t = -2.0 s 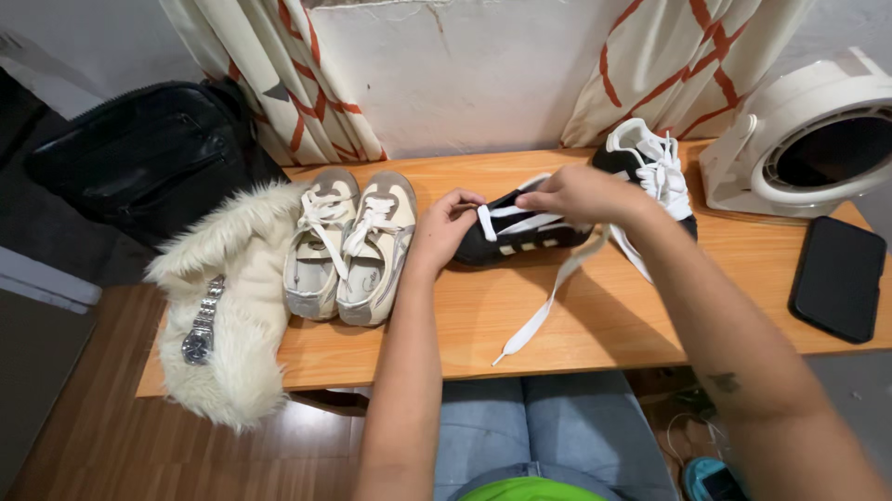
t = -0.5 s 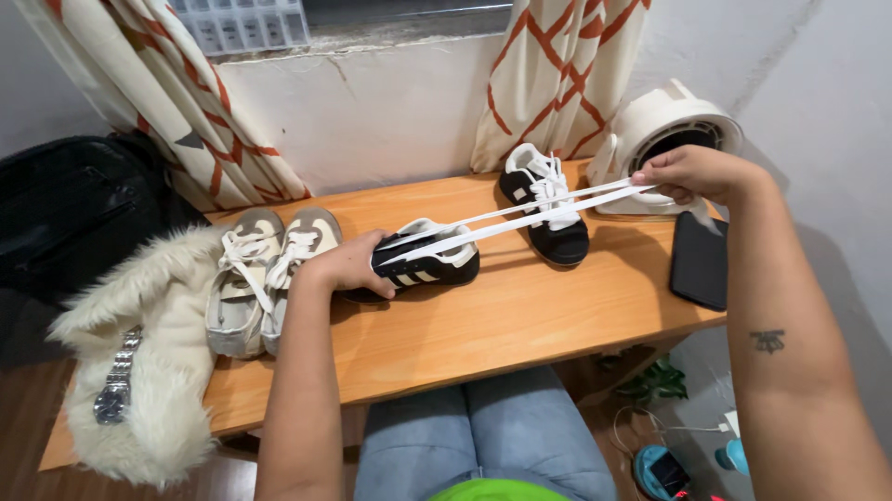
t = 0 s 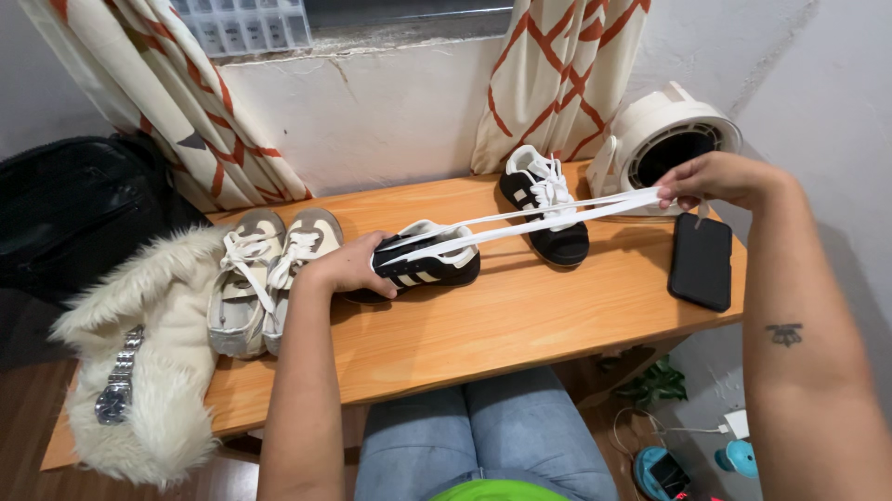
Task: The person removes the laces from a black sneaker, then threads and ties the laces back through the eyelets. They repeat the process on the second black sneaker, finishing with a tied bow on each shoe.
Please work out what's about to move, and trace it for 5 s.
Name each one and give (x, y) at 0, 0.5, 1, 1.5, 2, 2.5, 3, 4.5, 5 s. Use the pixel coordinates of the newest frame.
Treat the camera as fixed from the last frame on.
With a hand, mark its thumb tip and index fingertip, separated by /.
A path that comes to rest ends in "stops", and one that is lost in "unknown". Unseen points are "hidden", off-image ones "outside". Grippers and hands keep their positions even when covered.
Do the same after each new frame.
white shoelace: (524, 223) (531, 223) (538, 222) (543, 218) (491, 231) (414, 242) (404, 249) (469, 230) (475, 227)
left hand: (392, 296)/(392, 241) (391, 299)/(393, 242) (389, 224)/(393, 220) (490, 241)/(481, 220) (450, 234)/(450, 228) (400, 258)/(396, 247) (386, 273)/(373, 280) (403, 290)/(392, 286) (388, 269)/(395, 272)
right hand: (664, 191)/(660, 198) (679, 192)/(679, 204) (692, 177)/(690, 188) (694, 184)/(688, 190) (640, 193)/(632, 183) (425, 234)/(437, 245) (424, 242)/(411, 220) (412, 291)/(413, 279) (410, 291)/(413, 277)

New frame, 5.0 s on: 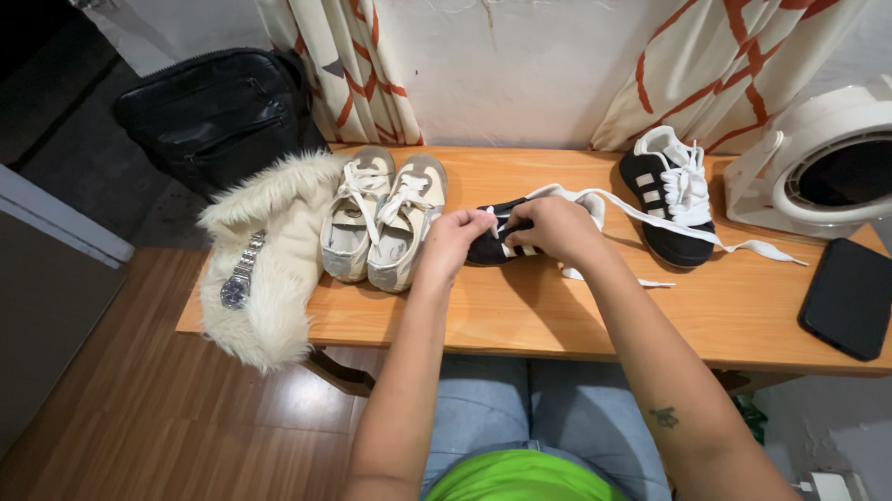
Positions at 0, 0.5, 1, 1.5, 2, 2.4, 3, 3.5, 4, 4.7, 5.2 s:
black sneaker with white stripes: (527, 231) (526, 227) (526, 224) (530, 229) (538, 212) (534, 187) (528, 185) (528, 185) (526, 182) stops
white shoelace: (592, 193) (594, 193) (595, 190) (601, 185) (606, 197) (596, 170) (590, 163) (589, 162) (588, 164) (584, 182) (605, 199)
left hand: (490, 218)/(494, 223) (498, 233)/(486, 226) (489, 217)/(484, 215) (499, 228)/(474, 203) (502, 213)/(497, 188) (500, 186)/(491, 173) (493, 184)/(492, 173) (493, 185)/(491, 174) (490, 180)/(489, 175) (488, 181)/(486, 176) (495, 186)/(492, 179)
right hand: (510, 244)/(515, 231) (512, 242)/(511, 227) (510, 240)/(515, 227) (519, 208)/(516, 207) (528, 206)/(531, 206) (516, 183)/(518, 186) (513, 187)/(522, 190) (516, 189)/(526, 191) (508, 189)/(517, 192) (521, 205)/(530, 207) (534, 205)/(543, 204)

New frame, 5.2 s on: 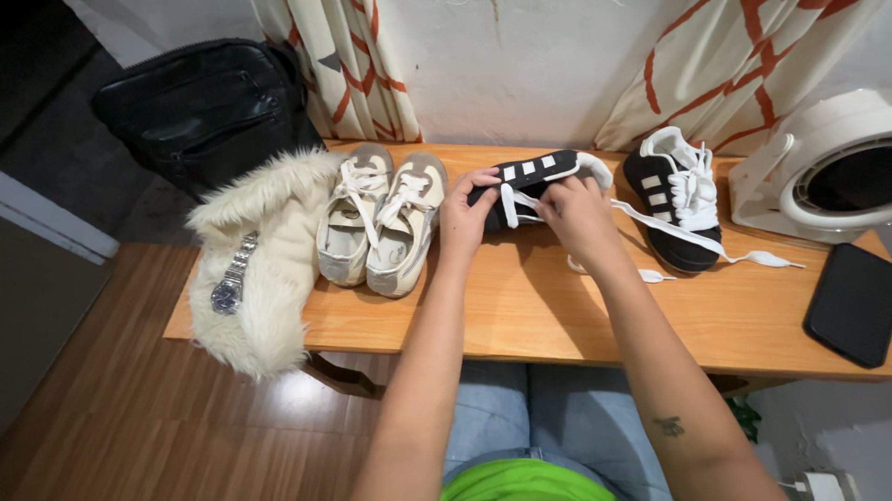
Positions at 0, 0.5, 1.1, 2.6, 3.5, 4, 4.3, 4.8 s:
black sneaker with white stripes: (537, 185) (528, 181) (529, 178) (531, 129) (398, 78) (398, 68) (482, 81) (547, 127)
white shoelace: (610, 205) (593, 193) (598, 195) (590, 163) (516, 152) (500, 204) (506, 217) (494, 234)
left hand: (497, 190)/(494, 183) (489, 187)/(488, 178) (486, 186)/(487, 180) (511, 61)/(505, 54) (348, 10)/(340, 10) outside outside (557, 33)/(561, 33)
right hand: (537, 211)/(546, 209) (510, 190)/(520, 190) (526, 199)/(535, 198) (588, 166)/(574, 175) (608, 227)/(604, 247) (629, 260)/(615, 265) (599, 158)/(601, 138) (561, 169)/(565, 127)

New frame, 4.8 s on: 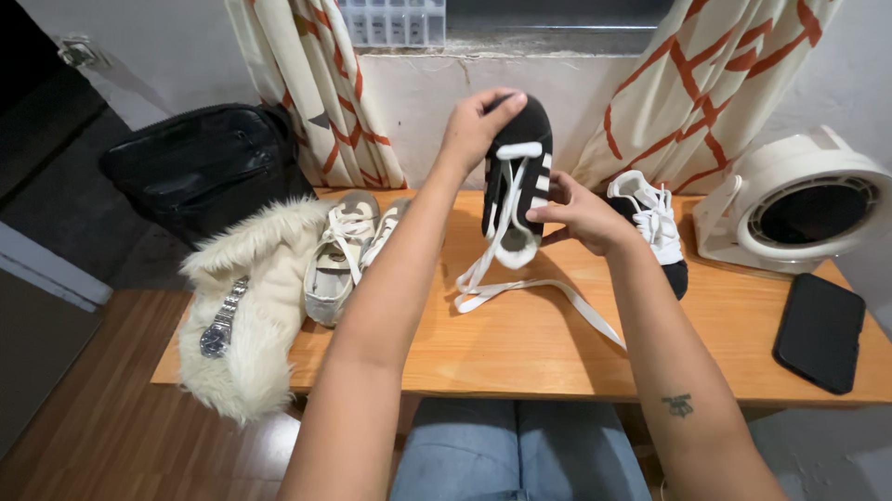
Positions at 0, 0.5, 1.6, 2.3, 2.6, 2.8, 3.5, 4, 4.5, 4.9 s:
black sneaker with white stripes: (517, 178) (544, 168) (540, 180) (531, 179) (521, 174) (519, 168) (523, 199) (523, 203) (524, 204) (525, 191)
white shoelace: (474, 276) (477, 248) (525, 304) (522, 290) (535, 287) (535, 279) stops
left hand: (519, 100)/(524, 99) (503, 184)/(512, 208) (528, 420)/(504, 413) (548, 151)/(536, 139) (546, 140)/(526, 138) (546, 131)/(523, 136) (530, 138)/(519, 155) (541, 136)/(519, 147) (540, 141)/(529, 154) (523, 121)/(513, 137)
right hand: (531, 215)/(536, 177) (555, 191)/(560, 179) (560, 202)/(557, 192) (550, 193)/(547, 180) (516, 188)/(550, 140) (520, 186)/(547, 147) (565, 179)/(557, 190) (560, 179)/(555, 182) (549, 182)/(549, 174) (557, 176)/(556, 174)

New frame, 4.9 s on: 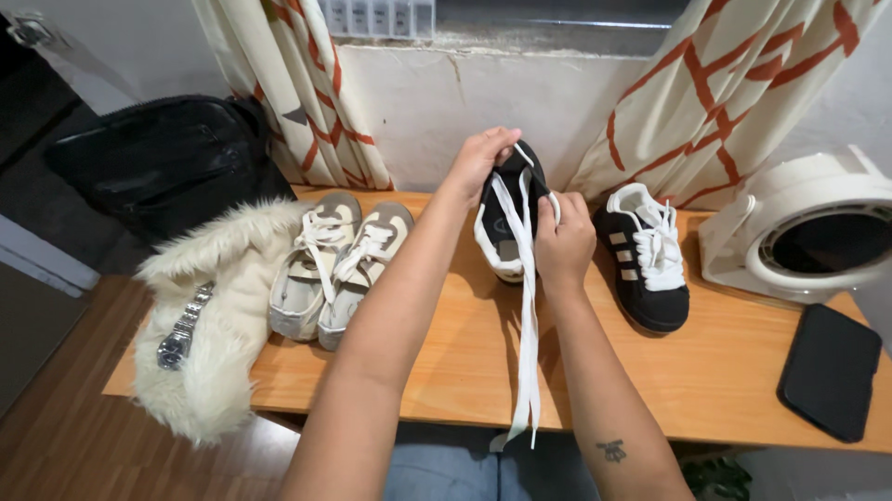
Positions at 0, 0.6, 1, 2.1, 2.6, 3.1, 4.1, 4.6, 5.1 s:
black sneaker with white stripes: (513, 212) (514, 221) (517, 219) (495, 225) (499, 228) (500, 227) (495, 222) (483, 219) (501, 212)
white shoelace: (530, 303) (530, 305) (532, 303) (532, 325) (529, 321) (528, 316) (523, 315) (510, 316) (513, 301)
left hand: (515, 135)/(503, 151) (542, 157)/(527, 171) (523, 138)/(513, 156) (478, 153)/(505, 149) (477, 154)/(504, 151) (474, 154)/(500, 150) (462, 151)/(488, 150) (446, 149)/(478, 146) (482, 127)/(519, 129)
right hand: (546, 200)/(545, 196) (545, 202)/(543, 193) (553, 202)/(552, 197) (493, 208)/(506, 192) (494, 224)/(503, 236) (509, 254)/(517, 272) (517, 311)/(520, 324) (508, 310)/(513, 321) (546, 221)/(494, 225)

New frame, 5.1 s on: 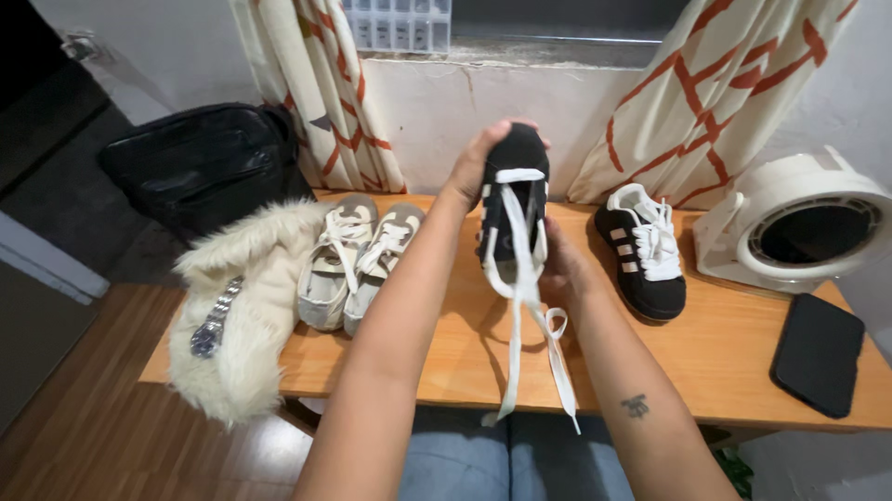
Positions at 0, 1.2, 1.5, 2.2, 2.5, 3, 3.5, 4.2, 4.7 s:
black sneaker with white stripes: (514, 206) (551, 167) (548, 170) (557, 172) (569, 153) (554, 199) (547, 211) (539, 221) (542, 223)
white shoelace: (525, 289) (540, 293) (538, 298) (547, 301) (549, 287) (547, 301) (541, 312) (528, 307) (532, 308)
left hand: (500, 126)/(532, 130) (538, 433)/(552, 454) (536, 453)/(552, 476) (537, 473)/(551, 495) (531, 456)/(541, 473) (543, 316)/(542, 326) (575, 176)/(560, 165) (562, 181)/(547, 180) (571, 193)/(553, 188)
right hand: (555, 216)/(505, 221) (580, 160)/(569, 143) (577, 164)/(570, 146) (594, 160)/(586, 146) (590, 159)/(581, 138) (579, 212)/(563, 192) (568, 215)/(559, 196) (576, 209)/(534, 212) (578, 215)/(533, 216)

